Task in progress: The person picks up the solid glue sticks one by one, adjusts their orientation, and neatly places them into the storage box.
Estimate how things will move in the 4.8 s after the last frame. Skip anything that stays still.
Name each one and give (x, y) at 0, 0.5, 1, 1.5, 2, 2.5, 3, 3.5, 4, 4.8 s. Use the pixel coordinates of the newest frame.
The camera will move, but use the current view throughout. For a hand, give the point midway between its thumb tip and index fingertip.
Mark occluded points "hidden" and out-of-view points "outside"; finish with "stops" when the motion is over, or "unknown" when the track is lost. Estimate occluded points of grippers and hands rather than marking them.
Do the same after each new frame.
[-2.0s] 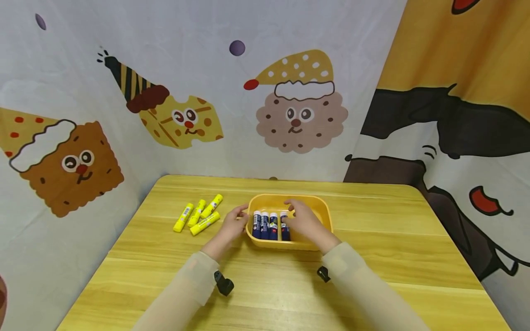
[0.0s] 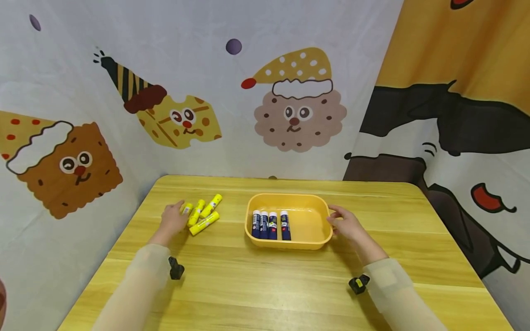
yellow glue stick: (185, 213) (186, 214) (182, 213) (178, 212) (190, 205) (216, 203) (234, 205) (251, 206) (269, 209) (292, 218)
left hand: (185, 206) (185, 210) (186, 210) (179, 208) (189, 197) (218, 195) (238, 197) (255, 197) (275, 200) (298, 210)

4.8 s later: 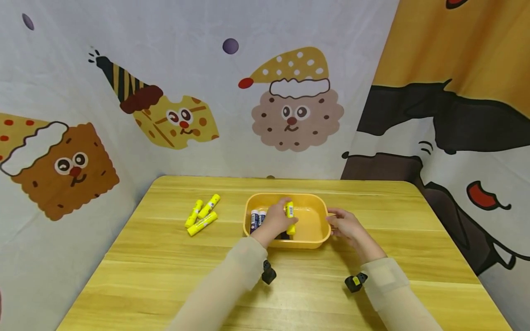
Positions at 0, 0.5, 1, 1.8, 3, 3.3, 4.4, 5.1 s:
yellow glue stick: (291, 218) (309, 222) (315, 225) stops
left hand: (296, 210) (315, 214) (320, 217) (315, 221) (270, 187) (244, 190) (194, 206) (193, 210)

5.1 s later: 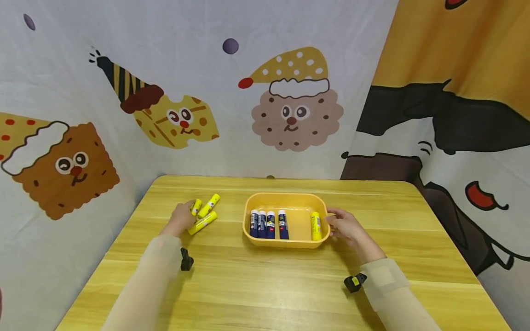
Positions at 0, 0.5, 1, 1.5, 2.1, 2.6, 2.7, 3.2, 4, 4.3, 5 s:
yellow glue stick: (195, 211) (193, 210) (187, 202) (196, 197) (217, 199) (238, 203) (242, 204) (261, 208) (288, 213) (293, 218) (306, 222)
left hand: (193, 210) (192, 208) (186, 197) (194, 191) (216, 193) (238, 197) (242, 197) (263, 200) (292, 207) (298, 211) (311, 215)

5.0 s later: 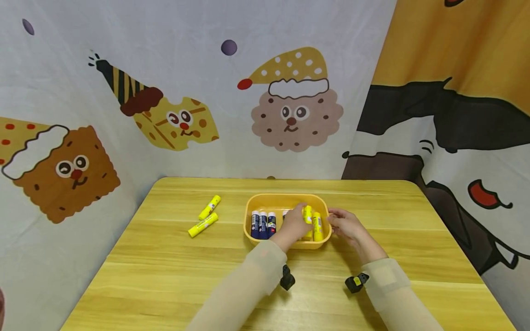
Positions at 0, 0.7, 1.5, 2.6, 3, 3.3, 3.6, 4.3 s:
left hand: (312, 215) (312, 219) (309, 212) (259, 193) (233, 191) (222, 194) (214, 198) (215, 200)

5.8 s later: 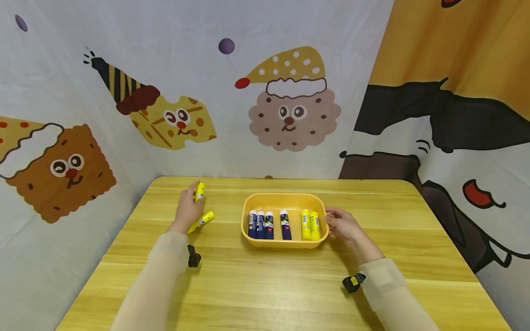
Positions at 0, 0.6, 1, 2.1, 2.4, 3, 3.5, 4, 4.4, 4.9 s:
yellow glue stick: (198, 196) (209, 192) (225, 194) (270, 207) (281, 210) (295, 221) stops
left hand: (200, 188) (208, 184) (225, 187) (272, 198) (284, 201) (300, 211) (303, 213) (301, 216) (298, 215) (292, 210)

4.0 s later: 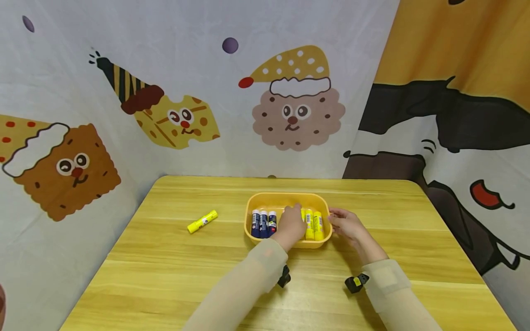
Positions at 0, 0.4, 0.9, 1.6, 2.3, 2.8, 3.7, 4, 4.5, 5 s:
yellow glue stick: (203, 222) (203, 222) (203, 222) (203, 222) (203, 222) (207, 219) (208, 216) (212, 213) (223, 208) (236, 205)
left hand: (304, 216) (301, 215) (295, 210) (260, 197) (221, 209) (210, 218) (210, 213) (214, 207) (222, 202) (235, 198)

